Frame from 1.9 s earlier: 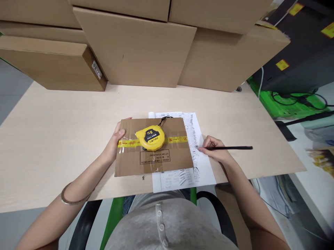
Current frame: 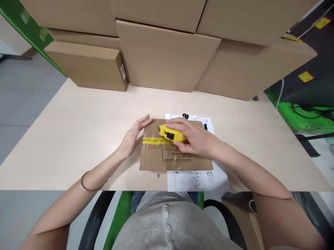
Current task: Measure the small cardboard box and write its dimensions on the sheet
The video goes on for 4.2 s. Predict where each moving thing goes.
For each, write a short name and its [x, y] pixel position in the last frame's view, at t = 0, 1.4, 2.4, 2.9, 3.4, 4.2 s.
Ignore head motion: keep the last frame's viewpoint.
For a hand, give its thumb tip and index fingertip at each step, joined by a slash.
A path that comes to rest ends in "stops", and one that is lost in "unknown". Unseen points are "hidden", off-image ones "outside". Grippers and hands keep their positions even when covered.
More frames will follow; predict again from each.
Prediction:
small cardboard box with yellow tape: [176, 146] [176, 146] [176, 146] [176, 146] [176, 146] [177, 128]
yellow tape measure: [172, 133] [225, 138] hidden [193, 110] [205, 168] [255, 135]
left hand: [138, 126]/[152, 120] [145, 136]/[152, 121] [186, 185]/[187, 164] [188, 184]/[200, 168] [175, 169]/[182, 152] [149, 149]/[148, 126]
right hand: [172, 139]/[163, 127] [215, 145]/[215, 136] unknown

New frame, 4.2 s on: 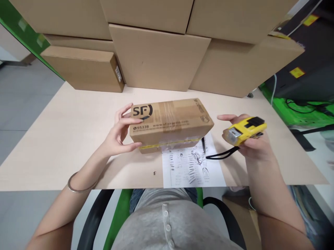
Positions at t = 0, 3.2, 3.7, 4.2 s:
small cardboard box with yellow tape: [170, 126] hidden [166, 144] [167, 144]
yellow tape measure: [245, 130] [170, 139] stops
black pen: [204, 144] [200, 133] [230, 134] [231, 135]
right hand: [238, 138]/[231, 126] [200, 141]/[205, 149] [204, 132]/[214, 134] [204, 132]/[213, 135]

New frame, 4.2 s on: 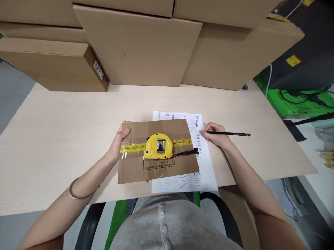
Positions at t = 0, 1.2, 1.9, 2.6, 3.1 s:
yellow tape measure: [159, 147] [159, 147] [125, 139] [209, 135] [149, 140]
black pen: [226, 133] [195, 129] [191, 129] stops
left hand: [129, 128]/[132, 129] [110, 130]/[124, 122] [103, 133]/[130, 126] [125, 146]/[134, 134] [120, 143]/[133, 131]
right hand: [198, 132]/[208, 133] [192, 125]/[197, 132] [122, 151]/[115, 128] [205, 143]/[205, 134] [153, 148]/[143, 139]

